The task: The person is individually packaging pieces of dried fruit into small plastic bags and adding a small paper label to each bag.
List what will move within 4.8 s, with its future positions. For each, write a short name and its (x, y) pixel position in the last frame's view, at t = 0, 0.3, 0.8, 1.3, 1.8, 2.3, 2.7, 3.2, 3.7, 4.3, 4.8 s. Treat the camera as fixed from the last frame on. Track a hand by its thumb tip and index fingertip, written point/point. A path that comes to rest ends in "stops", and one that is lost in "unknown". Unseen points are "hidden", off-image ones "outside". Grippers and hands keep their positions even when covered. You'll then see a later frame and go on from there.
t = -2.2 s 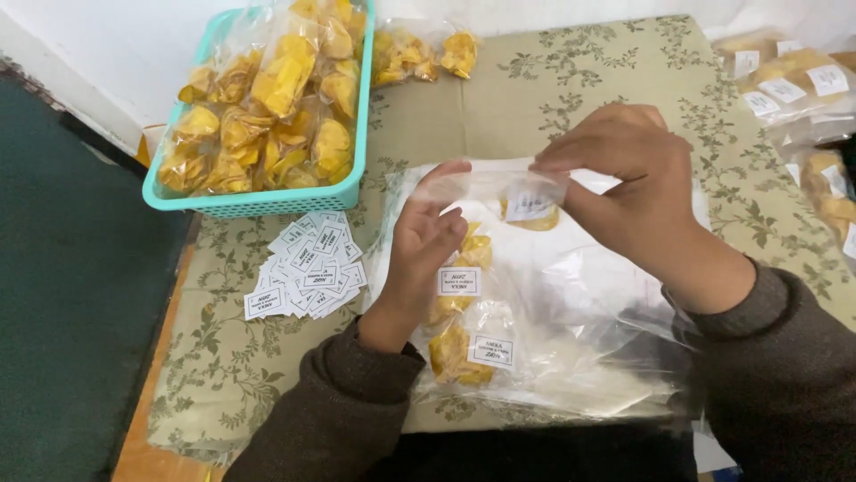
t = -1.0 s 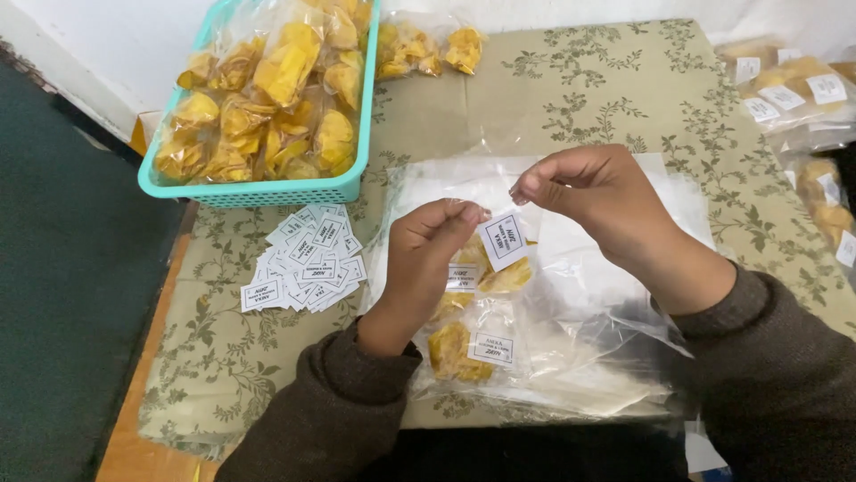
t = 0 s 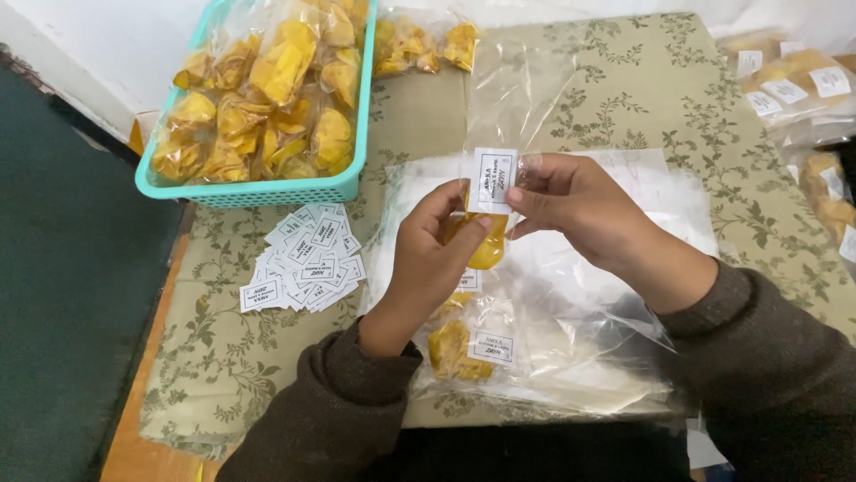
small clear bag of dried fruit with label: (487, 208) (490, 209) (505, 200) (519, 204) (562, 200) (531, 214) (496, 236) (488, 244) (501, 218) (528, 230) outside
left hand: (490, 223)/(485, 187) (496, 222)/(486, 181) (498, 222)/(488, 176) (500, 233)/(489, 192) (462, 205)/(474, 176) (491, 237)/(491, 181) (489, 228)/(491, 203) (459, 202)/(489, 204) (471, 208)/(473, 180) (514, 253)/(492, 186) (613, 258)/(586, 255)
right hand: (501, 192)/(493, 190) (523, 161)/(511, 186) (566, 132)/(548, 142) (574, 138)/(562, 137) (556, 164)/(557, 160) (554, 158)/(551, 154) (531, 175)/(523, 177) (550, 150)/(604, 68) (511, 191)/(495, 179) (547, 239)/(525, 237) outside/(848, 177)

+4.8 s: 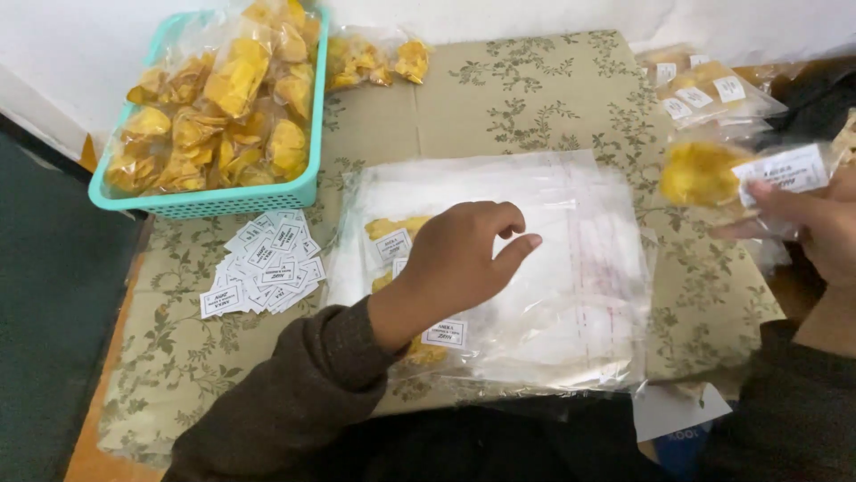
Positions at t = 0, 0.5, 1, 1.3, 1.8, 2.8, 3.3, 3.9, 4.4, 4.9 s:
small clear bag of dried fruit with label: (736, 175) (586, 236) (521, 228) (511, 234) (497, 250) (483, 218) stops
small clear bag of dried fruit: (412, 60) (412, 60) (412, 60) (412, 60) (412, 60) (412, 60) (412, 60) (412, 60) (407, 47) (447, 80)
large clear plastic bag holding labeled packets: (508, 303) (509, 302) (500, 298) (500, 295) (503, 291) (499, 278) (510, 289) stops
left hand: (534, 241)/(514, 241) (563, 255)/(560, 248) (577, 273)/(568, 271) (512, 278)/(503, 217) (489, 307)/(463, 200) (482, 315)/(491, 236) (478, 326)/(489, 234) (483, 305)/(488, 233) (475, 290)/(476, 240) (459, 267)/(466, 200)
right hand: (742, 185)/(723, 165) (571, 225)/(567, 236) (541, 252)/(547, 262) (521, 239)/(515, 241) (518, 234)/(521, 247) (615, 208)/(611, 221) (664, 314)/(635, 320) (490, 171)/(480, 173) (391, 79)/(404, 56) (460, 84)/(448, 70)

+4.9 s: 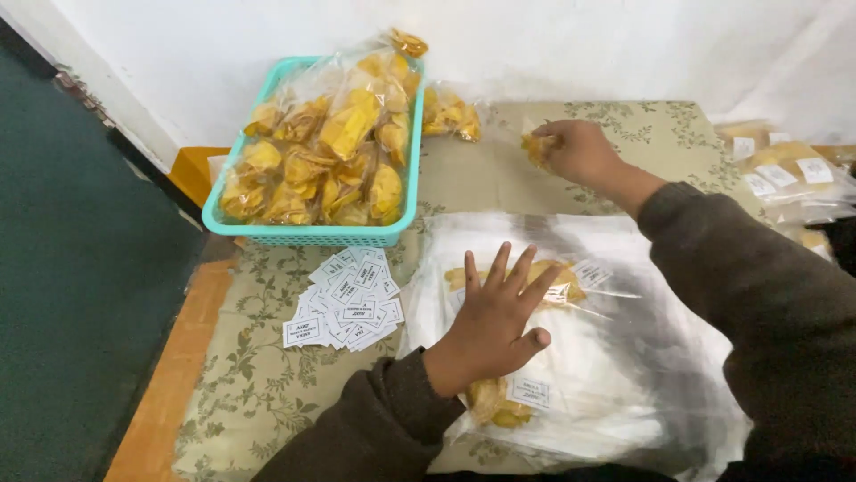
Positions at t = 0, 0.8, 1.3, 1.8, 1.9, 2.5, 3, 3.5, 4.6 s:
small clear bag of dried fruit: (535, 145) (540, 299) (562, 326) (584, 336) (573, 329) (558, 299) (547, 278) (568, 283) (597, 379)
left hand: (560, 343)/(558, 269) (543, 314)/(555, 294) (573, 355)/(572, 326) (585, 380)/(588, 346) (582, 370)/(581, 338) (556, 322)/(550, 278) (528, 307)/(522, 247) (559, 330)/(544, 283) (579, 420)/(612, 356)
right hand: (547, 149)/(534, 134) (613, 236)/(571, 220) (664, 232)/(636, 232) (682, 221)/(668, 224) (745, 196)/(699, 209) (683, 315)/(636, 284) (674, 274)/(649, 265) (661, 223)/(647, 225) (357, 286)/(387, 280)

